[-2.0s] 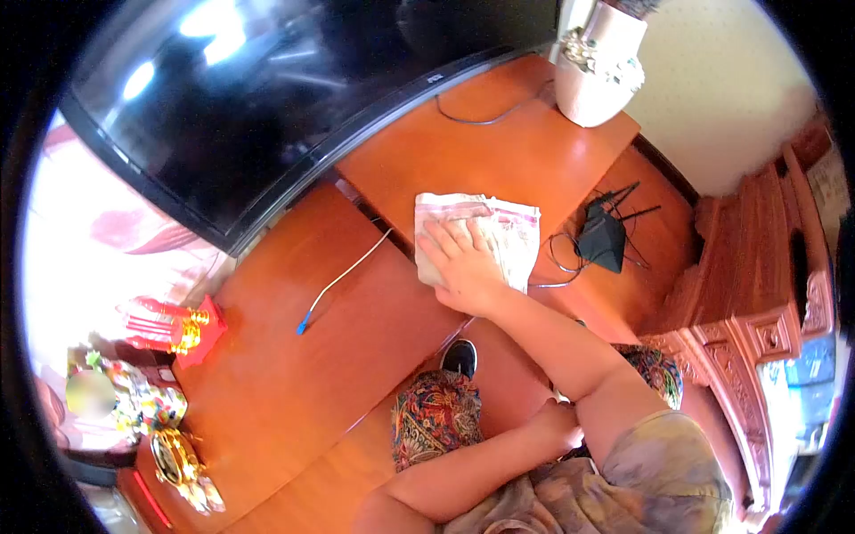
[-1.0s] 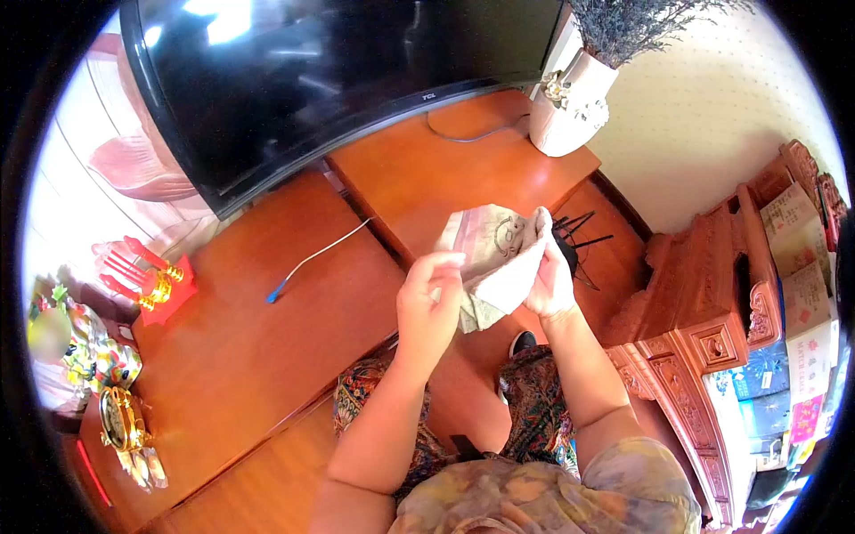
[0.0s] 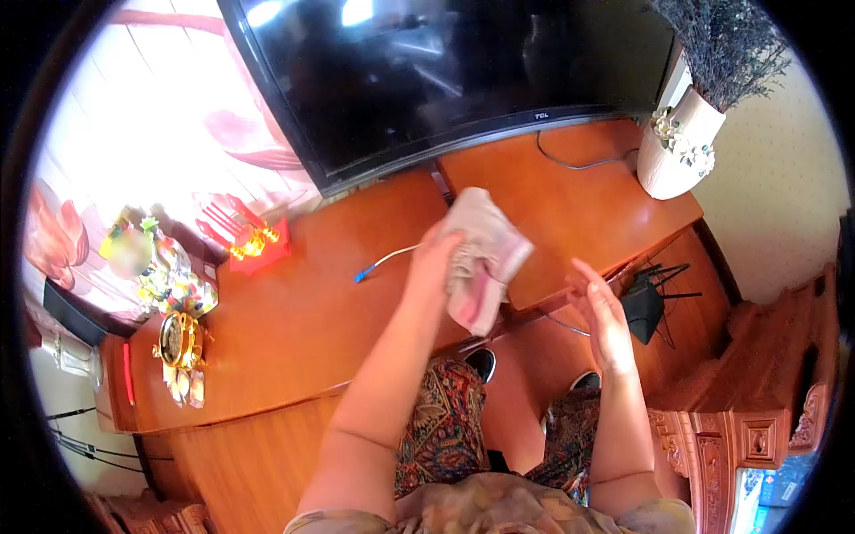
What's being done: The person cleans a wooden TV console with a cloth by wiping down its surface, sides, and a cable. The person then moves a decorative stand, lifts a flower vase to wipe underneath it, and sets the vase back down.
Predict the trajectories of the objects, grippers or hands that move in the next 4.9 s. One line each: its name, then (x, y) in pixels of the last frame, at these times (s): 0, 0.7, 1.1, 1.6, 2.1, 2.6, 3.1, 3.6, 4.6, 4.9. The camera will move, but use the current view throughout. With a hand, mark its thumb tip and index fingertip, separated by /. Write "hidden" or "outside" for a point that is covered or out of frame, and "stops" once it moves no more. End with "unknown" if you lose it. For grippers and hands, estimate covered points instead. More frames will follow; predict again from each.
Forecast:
white and pink cloth: (481, 258) (440, 195) (444, 208) (466, 253) (490, 309) (479, 309) (445, 282) (432, 258) (562, 344) (524, 328)
left hand: (461, 235)/(465, 220) (436, 178)/(433, 164) (441, 191)/(444, 181) (464, 233)/(465, 215) (487, 298)/(479, 270) (469, 310)/(467, 283) (428, 276)/(427, 253) (412, 251)/(415, 228) (560, 288)/(557, 281) (552, 260)/(548, 236)
right hand: (596, 283)/(577, 264) (599, 307)/(572, 303) (594, 324)/(572, 311) (604, 326)/(583, 316) (633, 326)/(607, 310) (623, 330)/(599, 319) (600, 330)/(580, 323) (604, 331)/(587, 321) (583, 322)/(573, 307) (551, 310)/(560, 310)

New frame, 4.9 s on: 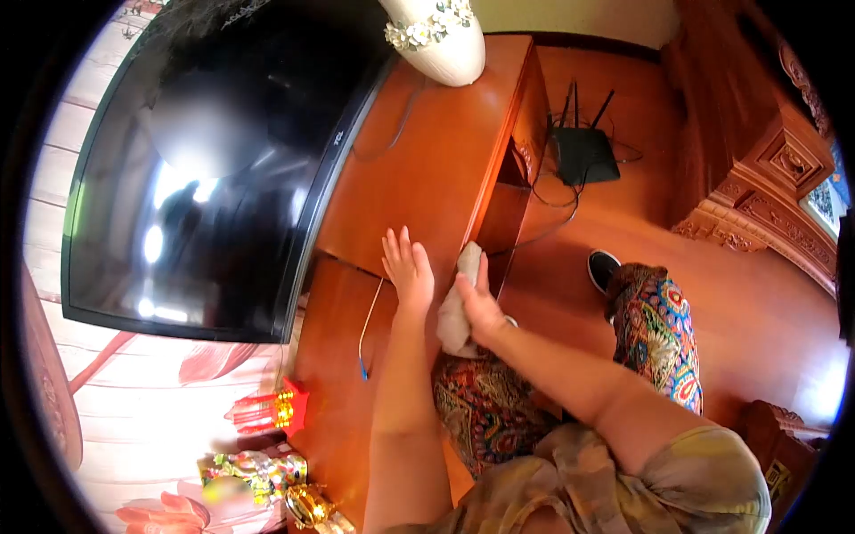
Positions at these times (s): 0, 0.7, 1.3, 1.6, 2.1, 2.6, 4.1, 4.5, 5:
white and pink cloth: (460, 304) (510, 160) (456, 212) (482, 152) (459, 211) (465, 176) stops
right hand: (458, 275)/(481, 257) (495, 121)/(524, 108) (437, 248)/(423, 226) (466, 166)/(440, 154) (434, 246)/(418, 227) (441, 196)/(428, 179) unknown

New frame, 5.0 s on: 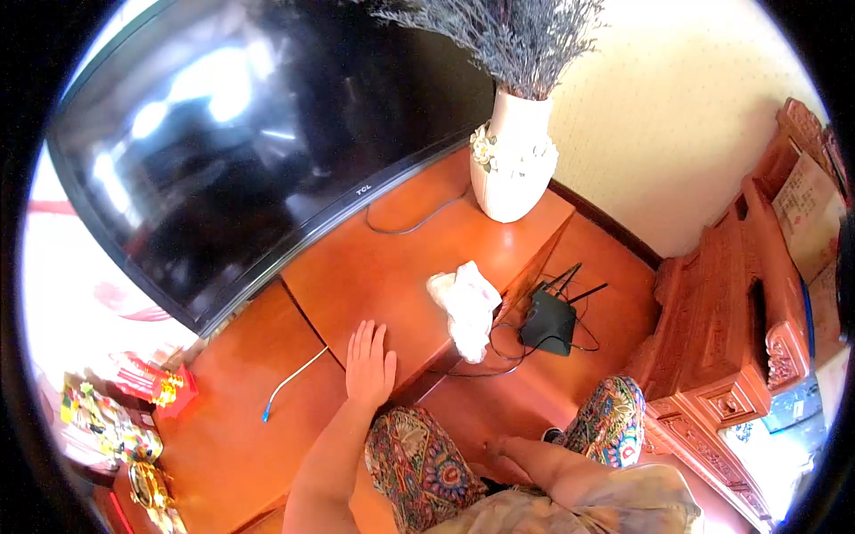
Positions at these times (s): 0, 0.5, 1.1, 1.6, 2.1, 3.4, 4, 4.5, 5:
white and pink cloth: (466, 307) (466, 307) (457, 297) (479, 245) (422, 256) (452, 231) stops
white vase with dried flowers: (513, 158) (513, 158) (513, 158) (513, 158) (513, 158) (509, 161) (511, 159) (509, 153) (442, 175)

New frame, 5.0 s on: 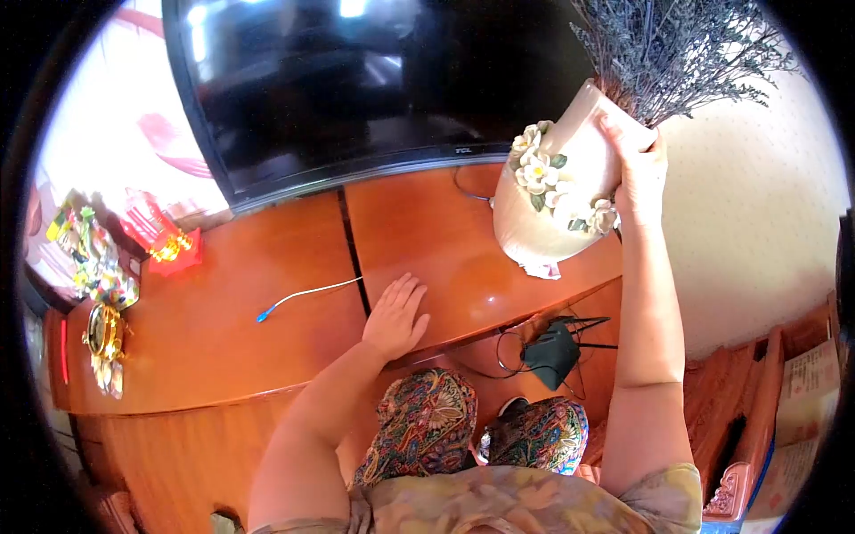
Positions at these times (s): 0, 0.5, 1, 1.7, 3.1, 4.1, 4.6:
white and pink cloth: (541, 270) (541, 270) (541, 270) (541, 270) (532, 259) (575, 252) (575, 214)
white vase with dried flowers: (564, 184) (459, 200) (437, 206) (439, 203) stops
left hand: (425, 317)/(421, 288) (427, 320)/(433, 295) (431, 317)/(440, 294) (432, 319)/(441, 296) (487, 330)/(501, 302) stops
right hand: (604, 122)/(629, 115) (464, 141)/(533, 112) (426, 150)/(512, 116) (431, 151)/(524, 121) (534, 293)/(529, 272) (556, 282)/(567, 252) (558, 232)/(558, 210)

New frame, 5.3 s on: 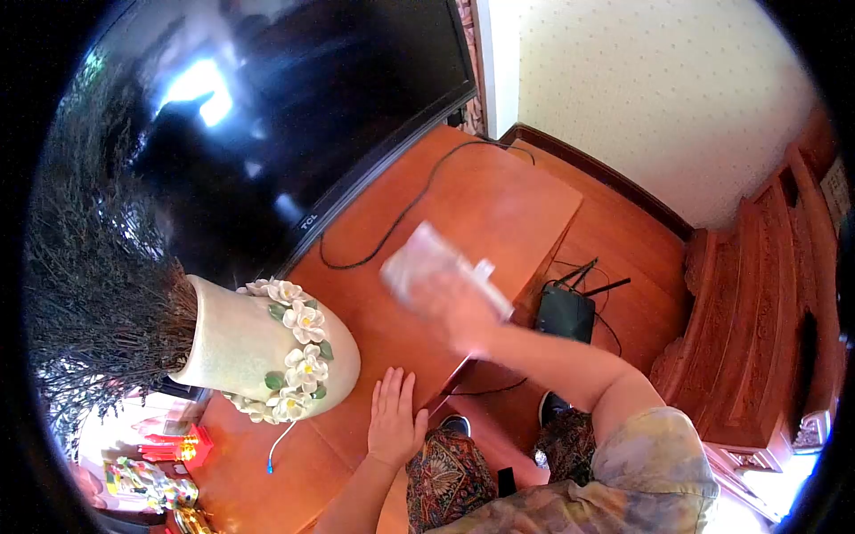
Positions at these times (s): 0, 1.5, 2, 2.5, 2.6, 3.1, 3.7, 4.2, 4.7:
white and pink cloth: (436, 274) (562, 214) (575, 220) (542, 270) (562, 233) (454, 271) (450, 267) (399, 252) (400, 173)
black cable: (412, 204) (412, 204) (412, 204) (412, 204) (412, 204) (412, 204) (415, 200) (391, 189) (380, 192)
right hand: (434, 325)/(415, 292) (541, 236)/(564, 214) (551, 231)/(581, 222) (508, 289)/(543, 270) (531, 251)/(559, 227) (451, 306)/(434, 281) (450, 305)/(435, 272) (386, 281)/(359, 268) (408, 178)/(393, 174)

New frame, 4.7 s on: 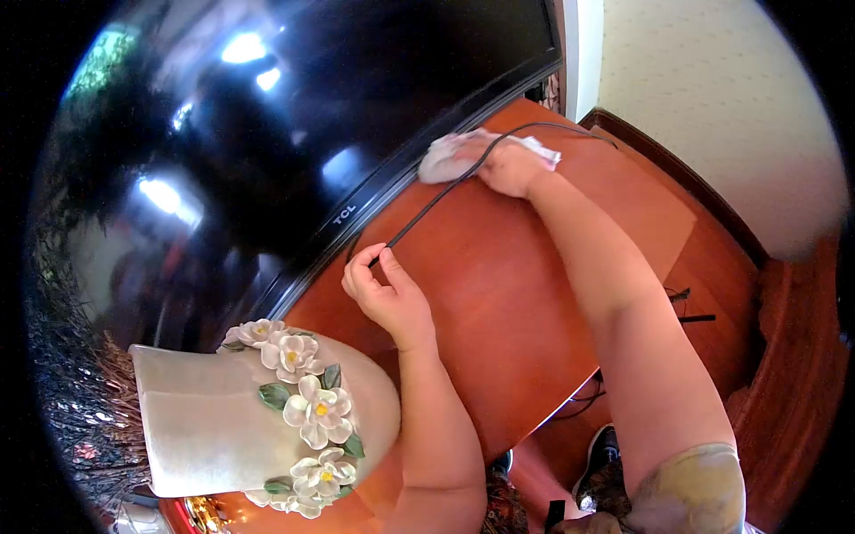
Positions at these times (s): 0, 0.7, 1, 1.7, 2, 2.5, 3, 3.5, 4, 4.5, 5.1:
white and pink cloth: (470, 156) (585, 130) (553, 119) (479, 154) (538, 115) (539, 104) (469, 206) (512, 137) (635, 160) (687, 224) (601, 394)
black cable: (448, 188) (464, 178) (459, 183) (470, 182) (479, 175) (460, 179) (461, 187) (475, 179) (516, 209) (560, 217) (582, 277)
left hand: (385, 251)/(382, 249) (396, 241)/(392, 240) (400, 242)/(395, 241) (398, 251)/(392, 248) (408, 247)/(402, 244) (418, 241)/(412, 239) (406, 243)/(399, 242) (407, 246)/(402, 246) (436, 252)/(433, 250) (442, 254)/(440, 252) (521, 391)/(516, 357)
right hand: (480, 164)/(460, 157) (568, 116)/(578, 102) (529, 148)/(534, 120) (478, 183)/(467, 153) (534, 140)/(538, 117) (511, 125)/(515, 110) (465, 246)/(442, 225) (522, 165)/(502, 140) (647, 182)/(641, 155) (658, 253)/(675, 216) (556, 430)/(593, 396)

